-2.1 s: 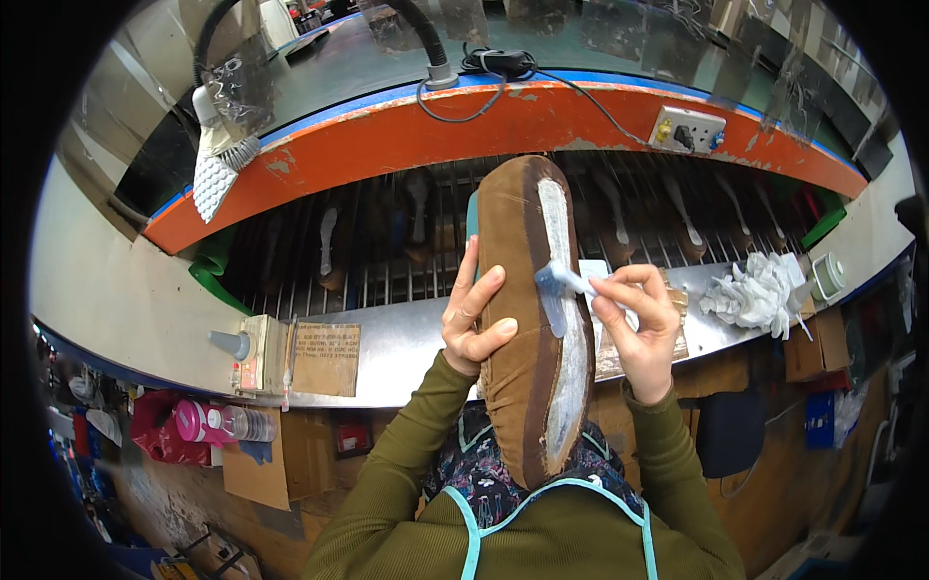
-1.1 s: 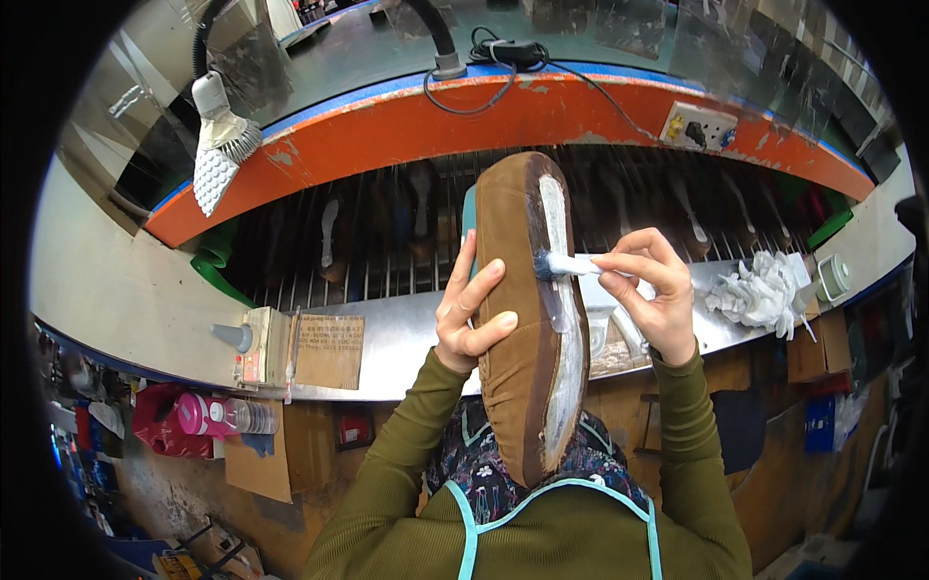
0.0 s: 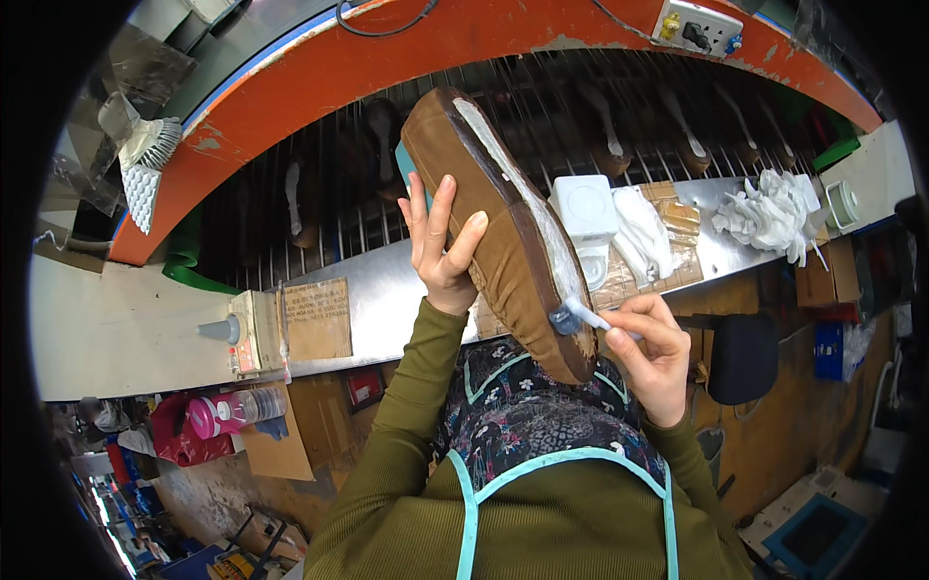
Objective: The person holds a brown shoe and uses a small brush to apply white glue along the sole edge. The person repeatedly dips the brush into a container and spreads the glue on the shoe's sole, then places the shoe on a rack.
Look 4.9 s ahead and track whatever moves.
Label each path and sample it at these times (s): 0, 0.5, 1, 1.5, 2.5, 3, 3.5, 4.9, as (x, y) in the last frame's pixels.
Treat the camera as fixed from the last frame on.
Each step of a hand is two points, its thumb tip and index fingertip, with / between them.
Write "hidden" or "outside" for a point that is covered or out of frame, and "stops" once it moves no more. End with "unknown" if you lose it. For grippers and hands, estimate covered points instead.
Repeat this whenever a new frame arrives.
brown suede shoe: (502, 235) (494, 244) (486, 241) (494, 243) (538, 264) (529, 270) (471, 277) (514, 242)
small white glue brush: (586, 316) (566, 246) (563, 263) (582, 290) (576, 270) (531, 233) (618, 278) (556, 253)
left hand: (488, 227)/(486, 216) (492, 246)/(490, 240) (485, 236)/(475, 213) (492, 233)/(467, 193) (529, 284)/(503, 215) (557, 346)/(551, 266) (492, 346)/(496, 288) (482, 296)/(491, 208)
right hand: (606, 335)/(602, 312) (592, 264)/(588, 241) (588, 272)/(581, 252) (601, 298)/(594, 279) (585, 280)/(577, 257) (535, 239)/(528, 217) (629, 286)/(628, 282) (583, 267)/(584, 246)

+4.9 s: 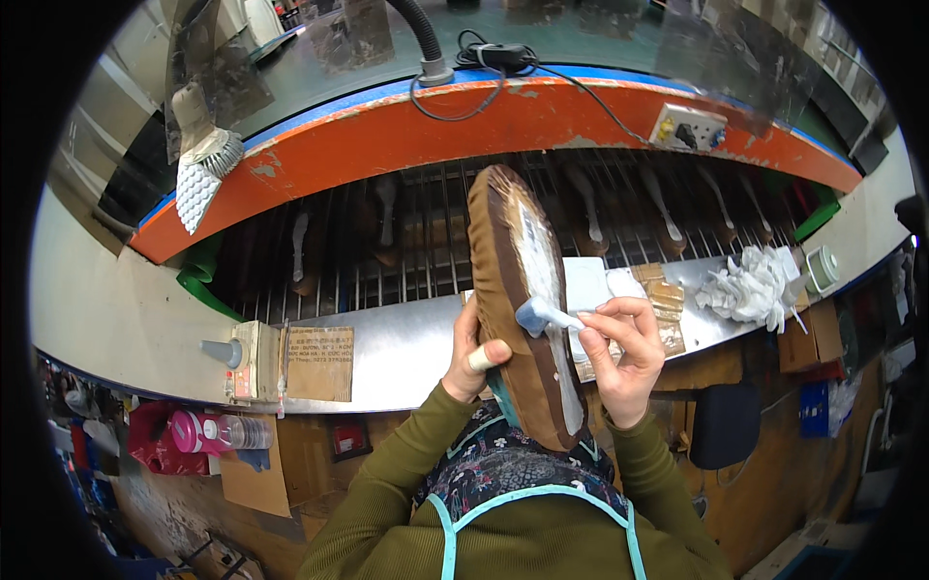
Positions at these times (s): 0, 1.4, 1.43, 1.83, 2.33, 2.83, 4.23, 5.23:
brown suede shoe: (525, 307) (513, 318) (513, 316) (516, 322) (499, 340) (493, 337) (495, 316) (494, 326)
small white glue brush: (560, 318) (558, 296) (560, 279) (558, 311) (555, 355) (528, 315) (559, 362) (557, 367)
left hand: (499, 348)/(506, 279) (490, 317)/(508, 274) (490, 315)/(510, 274) (490, 302)/(516, 277) (463, 306)/(497, 298) (472, 316)/(482, 289) (467, 268)/(489, 267) (467, 265)/(494, 271)
right hand: (582, 330)/(584, 313) (574, 288)/(571, 275) (575, 281)/(572, 268) (576, 306)/(572, 292) (568, 364)/(563, 354) (548, 328)/(548, 313) (577, 360)/(573, 347) (573, 367)/(570, 355)

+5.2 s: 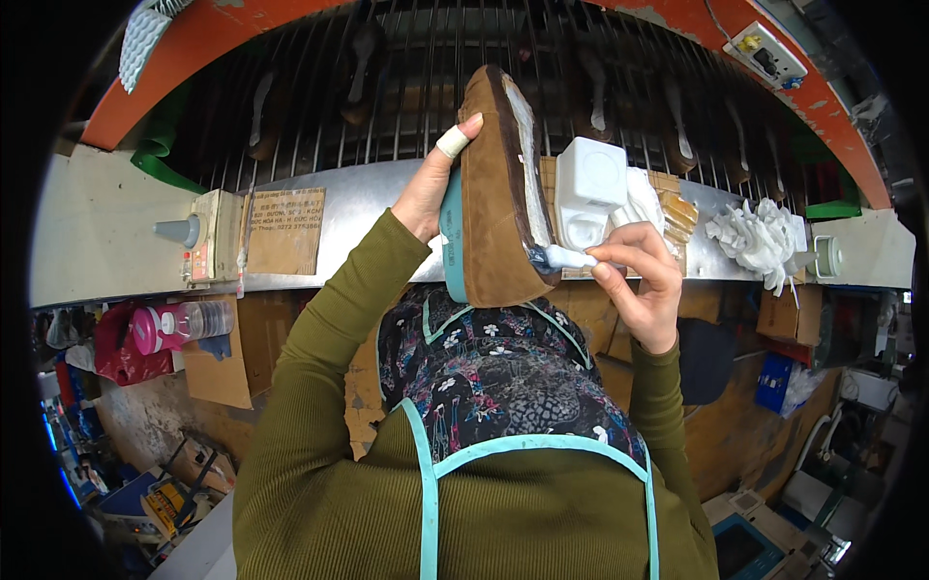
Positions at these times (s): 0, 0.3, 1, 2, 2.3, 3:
brown suede shoe: (498, 196) (502, 216) (528, 284) (507, 164) (528, 177) (526, 173)
small white glue brush: (572, 260) (573, 257) (526, 266) (528, 272) (632, 98) (629, 161)
left hand: (478, 116)/(506, 132) (489, 129)/(536, 158) (547, 311)/(568, 303) (447, 111)/(523, 118) (477, 147)/(532, 141) (479, 143)/(539, 131)
right hand: (592, 265)/(591, 249) (593, 262)/(592, 243) (543, 252)/(529, 235) (558, 275)/(559, 253) (643, 134)/(651, 120) (640, 185)/(649, 169)

